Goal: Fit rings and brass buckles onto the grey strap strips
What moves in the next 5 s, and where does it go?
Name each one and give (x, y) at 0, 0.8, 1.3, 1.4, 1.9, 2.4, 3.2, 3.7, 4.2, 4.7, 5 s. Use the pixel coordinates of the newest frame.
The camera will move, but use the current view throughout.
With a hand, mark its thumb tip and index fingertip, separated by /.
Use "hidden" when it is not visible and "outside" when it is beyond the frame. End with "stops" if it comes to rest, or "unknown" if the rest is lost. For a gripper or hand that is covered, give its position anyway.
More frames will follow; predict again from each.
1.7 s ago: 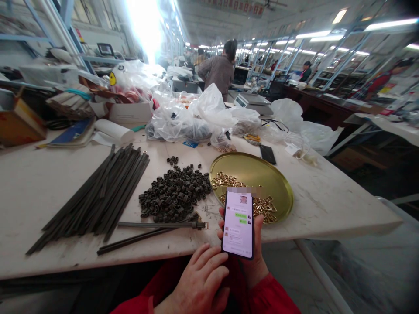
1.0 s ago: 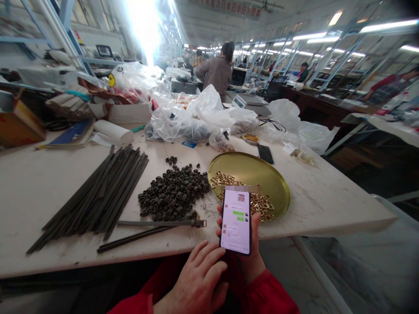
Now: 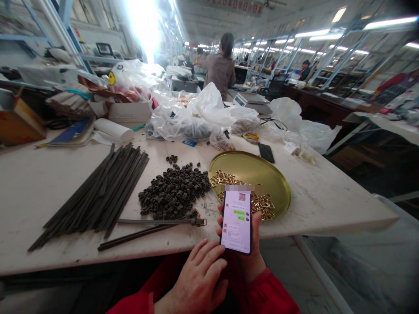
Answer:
left hand: (221, 277)/(228, 267) (221, 274)/(228, 263) (221, 275)/(228, 264) (221, 279)/(229, 269) (230, 283)/(231, 271) (239, 279)/(238, 265) (239, 277)/(239, 263) (239, 279)/(238, 265) (240, 283)/(240, 269) (243, 295)/(241, 288) (242, 295)/(240, 287)

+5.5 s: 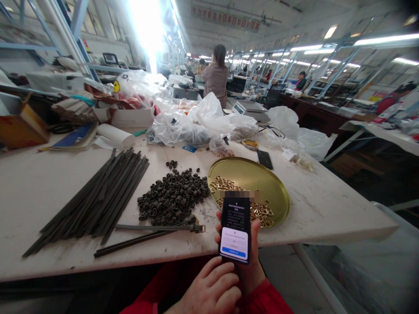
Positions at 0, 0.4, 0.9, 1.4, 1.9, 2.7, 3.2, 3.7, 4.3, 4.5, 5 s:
left hand: (241, 303)/(237, 294) (234, 290)/(235, 282) (222, 261)/(230, 248) (224, 251)/(230, 239) (224, 251)/(230, 236) (216, 240)/(225, 241) (217, 238)/(225, 238) stops

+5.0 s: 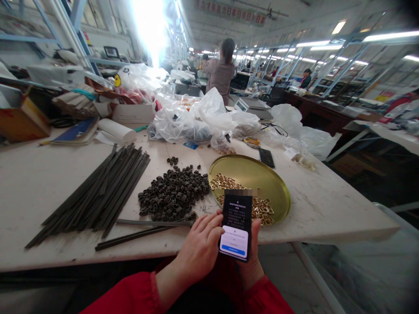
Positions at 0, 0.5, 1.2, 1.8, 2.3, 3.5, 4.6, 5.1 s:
left hand: (216, 236)/(226, 234) (215, 236)/(225, 234) (215, 238)/(226, 234) (214, 238)/(227, 234) (214, 239)/(226, 235) (215, 238)/(227, 233) (213, 244)/(227, 231) (215, 245)/(229, 230)

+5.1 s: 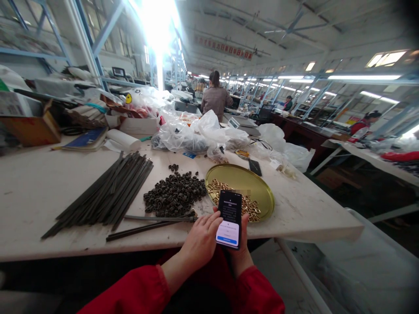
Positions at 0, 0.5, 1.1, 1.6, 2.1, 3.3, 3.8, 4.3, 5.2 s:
left hand: (212, 233)/(224, 220) (210, 234)/(222, 220) (210, 236)/(222, 221) (203, 250)/(218, 237) (194, 255)/(205, 242) unknown

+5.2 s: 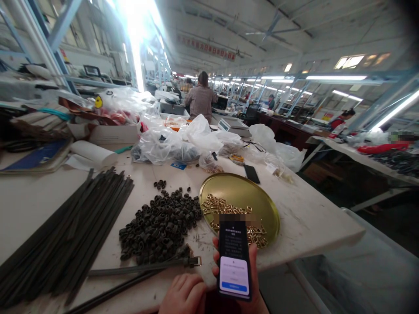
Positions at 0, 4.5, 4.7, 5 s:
black smartphone: (234, 257) (291, 214) stops
bunch of grey straps with buckles: (136, 275) (136, 275) (136, 275) (126, 304)
left hand: (199, 289)/(208, 288) outside (188, 306)/(192, 307) (149, 285)/(151, 286)
right hand: (249, 245)/(217, 241) (302, 217)/(306, 217) (300, 219)/(308, 215) (214, 269)/(213, 239)

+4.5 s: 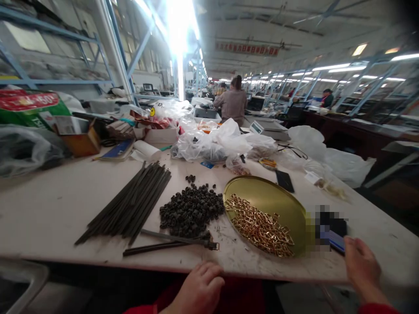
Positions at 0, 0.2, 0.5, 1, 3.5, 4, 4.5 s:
bunch of grey straps with buckles: (172, 242) (172, 242) (167, 249) (168, 256) hidden hidden hidden
single grey strap strip: hidden hidden hidden hidden (117, 200) (138, 195) (153, 280)
left hand: (219, 289)/(223, 291) (203, 273)/(206, 275) (176, 250)/(177, 251) (171, 259)/(176, 256) (130, 185)/(128, 187) (151, 184)/(154, 183) (173, 257)/(179, 258)
right hand: (344, 236)/(352, 239) (339, 237)/(353, 235) (227, 255)/(229, 230) (208, 256)/(211, 238) unknown

